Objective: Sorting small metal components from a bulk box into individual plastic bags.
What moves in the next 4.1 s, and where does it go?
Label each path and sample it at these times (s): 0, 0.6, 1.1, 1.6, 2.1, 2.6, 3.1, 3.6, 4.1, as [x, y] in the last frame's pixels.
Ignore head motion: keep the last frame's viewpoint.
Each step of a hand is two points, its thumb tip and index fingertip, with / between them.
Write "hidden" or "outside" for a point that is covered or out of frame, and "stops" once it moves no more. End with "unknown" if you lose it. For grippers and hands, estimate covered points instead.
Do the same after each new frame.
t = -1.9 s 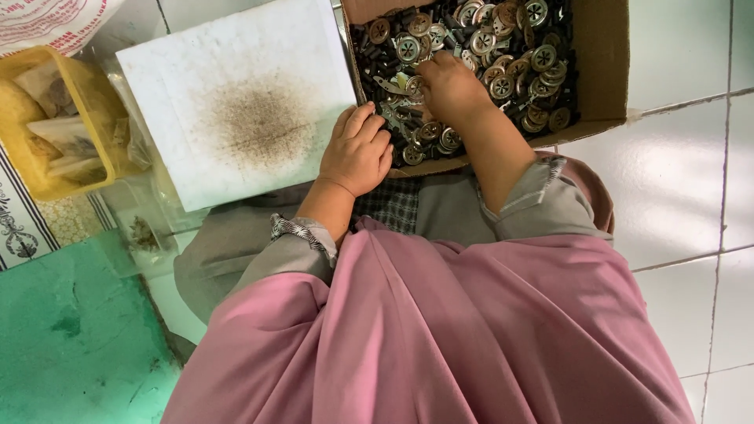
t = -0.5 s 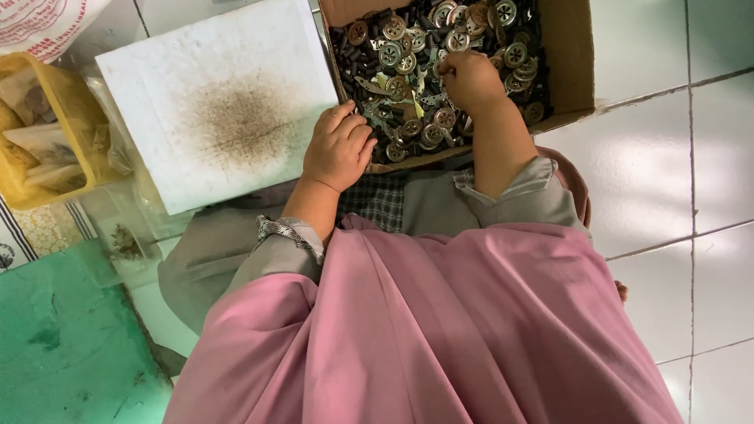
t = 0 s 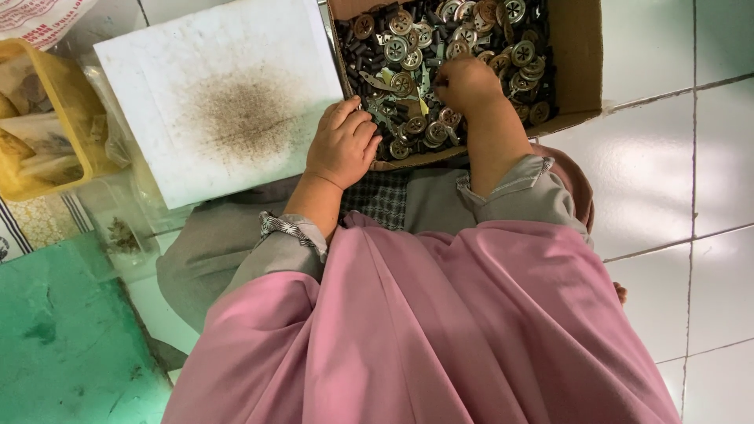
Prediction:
small black cylinder: hidden hidden hidden [321, 145] [289, 120] [282, 116] stops
left hand: [375, 134]/[371, 127] [376, 133]/[373, 126] [380, 135]/[374, 126] [322, 148]/[322, 136] [285, 124]/[280, 121] [274, 116]/[274, 115] [284, 122]/[282, 119] [313, 138]/[307, 136] [431, 89]/[436, 87]
right hand: [446, 77]/[441, 68] [444, 97]/[439, 91] [441, 108]/[434, 99] [415, 92]/[417, 83] [296, 125]/[290, 125] [299, 123]/[296, 116] [300, 114]/[288, 109] [333, 141]/[324, 136] [463, 94]/[461, 90]

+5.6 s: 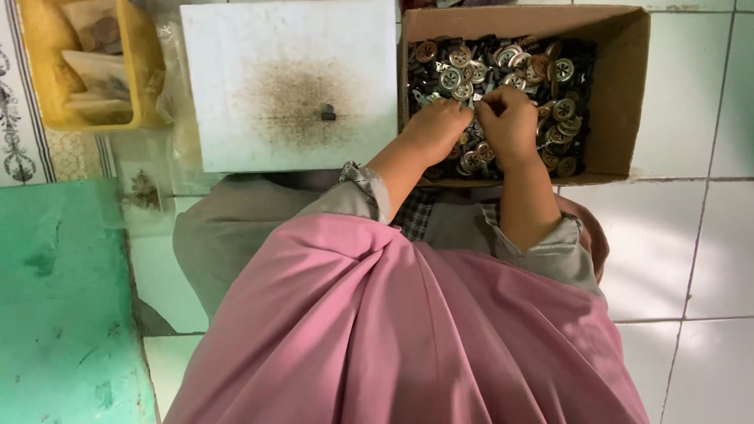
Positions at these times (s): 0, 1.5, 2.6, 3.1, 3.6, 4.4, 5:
left hand: [450, 119]/[458, 123] [307, 128]/[303, 120] [440, 129]/[446, 126] [443, 126]/[452, 114] [435, 127]/[450, 121] [367, 135]/[374, 130] [333, 130]/[337, 122]
right hand: [481, 107]/[483, 102] [342, 112]/[337, 106] [477, 122]/[479, 107] [461, 122]/[458, 122] [471, 132]/[468, 124] [454, 114]/[453, 110] [351, 100]/[348, 95]

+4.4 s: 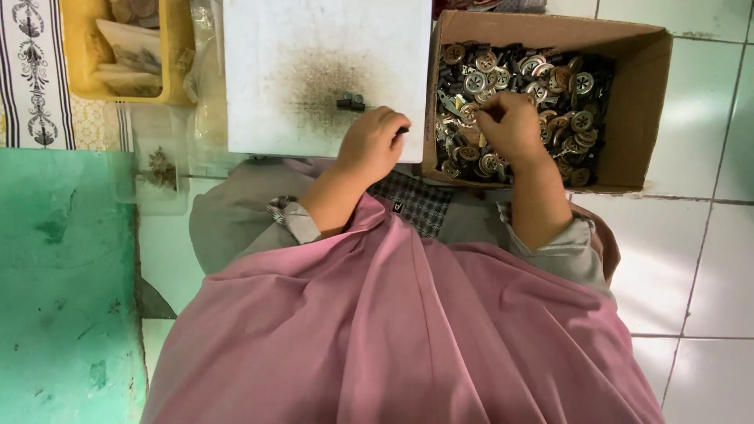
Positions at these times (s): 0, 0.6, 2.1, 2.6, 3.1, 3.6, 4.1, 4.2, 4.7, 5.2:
small black cylinder: [402, 130] hidden [352, 105] stops
small black cylinder: hidden [370, 100] [350, 96] stops
left hand: [399, 132]/[406, 126] [365, 125]/[370, 118] [471, 142]/[474, 141] [449, 127]/[454, 128] [450, 127]/[454, 127] [454, 124]/[461, 123] [462, 129]/[472, 117] [460, 126]/[472, 116] [463, 128]/[467, 120] [455, 123]/[467, 124]
right hand: [484, 116]/[482, 112] [383, 97]/[380, 92] [495, 132]/[490, 121] [483, 134]/[479, 128] [486, 127]/[484, 119] [489, 126]/[484, 113] [480, 129]/[483, 118] [480, 126]/[481, 113] [503, 121]/[498, 112] [498, 123]/[491, 110]

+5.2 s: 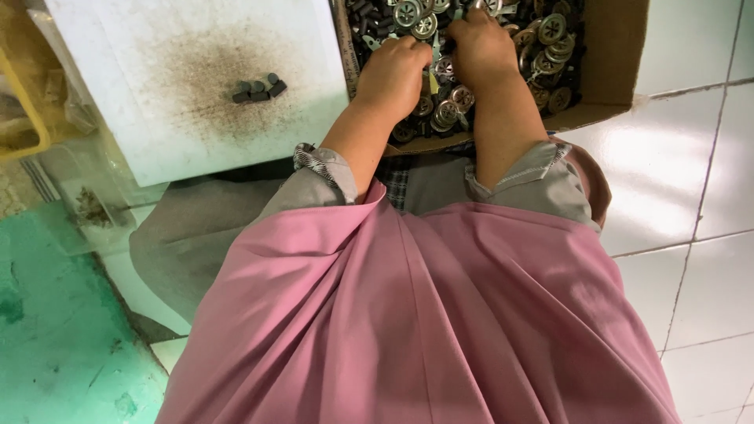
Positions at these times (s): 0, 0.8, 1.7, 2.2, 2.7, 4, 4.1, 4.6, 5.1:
small black cylinder: hidden [237, 114] [228, 80] [232, 109] stops
small black cylinder: hidden [303, 87] [222, 96] [237, 118] stops
left hand: [409, 68]/[423, 65] [254, 104]/[254, 100] [235, 75]/[228, 70] [227, 82]/[224, 76] [340, 147]/[343, 143] [398, 96]/[399, 92] [396, 99]/[400, 95] [396, 101]/[405, 98] [418, 94]/[427, 86]
right hand: [467, 48]/[456, 33] [320, 87]/[312, 73] [254, 92]/[245, 82] [262, 91]/[254, 78] [444, 76]/[442, 59] [456, 75]/[451, 67] [450, 75]/[448, 69] [473, 51]/[466, 41] [464, 48]/[453, 37]

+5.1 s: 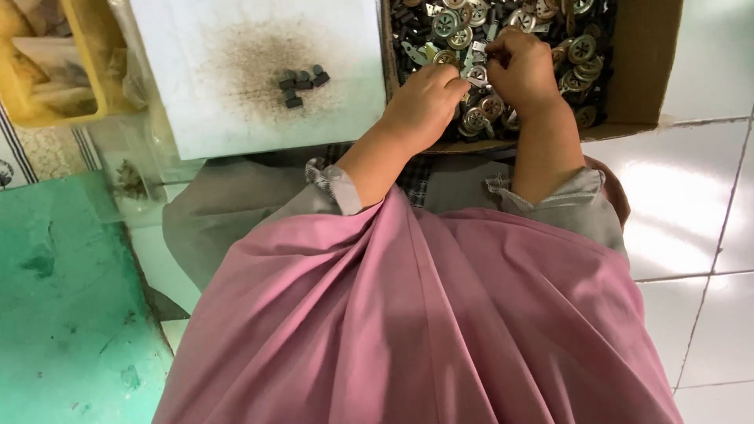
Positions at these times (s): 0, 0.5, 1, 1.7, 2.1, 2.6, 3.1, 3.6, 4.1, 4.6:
small black cylinder: hidden [301, 130] [305, 119] [310, 103] stops
small black cylinder: hidden [353, 127] [329, 121] [318, 111] stops
left hand: [455, 97]/[465, 90] [301, 130]/[301, 130] [307, 125]/[305, 128] [308, 117]/[301, 106] [302, 111]/[293, 93] [308, 127]/[298, 117] [418, 143]/[418, 140] [436, 111]/[439, 104] [440, 107]/[440, 90] [434, 112]/[438, 108]
right hand: [498, 62]/[489, 51] [356, 127]/[347, 125] [337, 122]/[330, 114] [340, 121]/[327, 112] [343, 121]/[327, 113] [329, 127]/[320, 123] [492, 89]/[489, 77] [457, 107]/[465, 107] [449, 95]/[450, 105] [484, 75]/[469, 59]

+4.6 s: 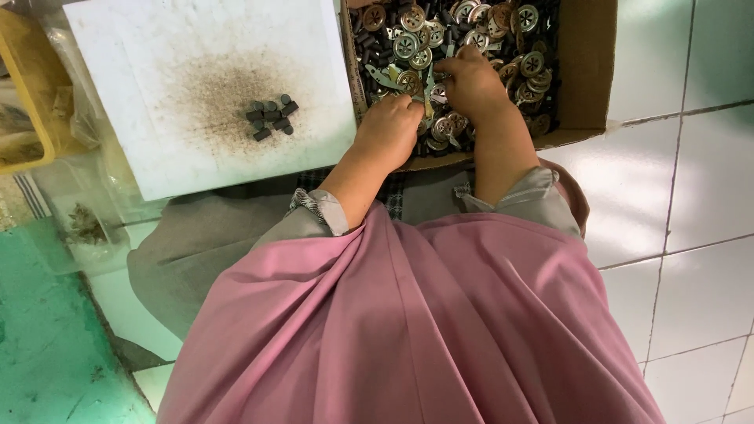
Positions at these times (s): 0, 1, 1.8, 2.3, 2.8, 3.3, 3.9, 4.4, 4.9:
small black cylinder: hidden hidden hidden hidden [236, 117] [240, 100] [244, 93] [232, 99] [232, 99]
left hand: [408, 124]/[412, 120] [409, 126]/[413, 123] [413, 122]/[420, 117] [387, 126]/[395, 120] [240, 124]/[228, 112] [238, 110]/[228, 99] [246, 106]/[227, 87] [235, 111]/[213, 93] [396, 146]/[400, 142]
right hand: [453, 83]/[437, 69] [459, 78]/[446, 73] [439, 83]/[434, 77] [404, 90]/[398, 83] [265, 97]/[253, 91] [264, 69]/[248, 64] [270, 73]/[250, 70] [305, 67]/[283, 66] [471, 75]/[461, 62]

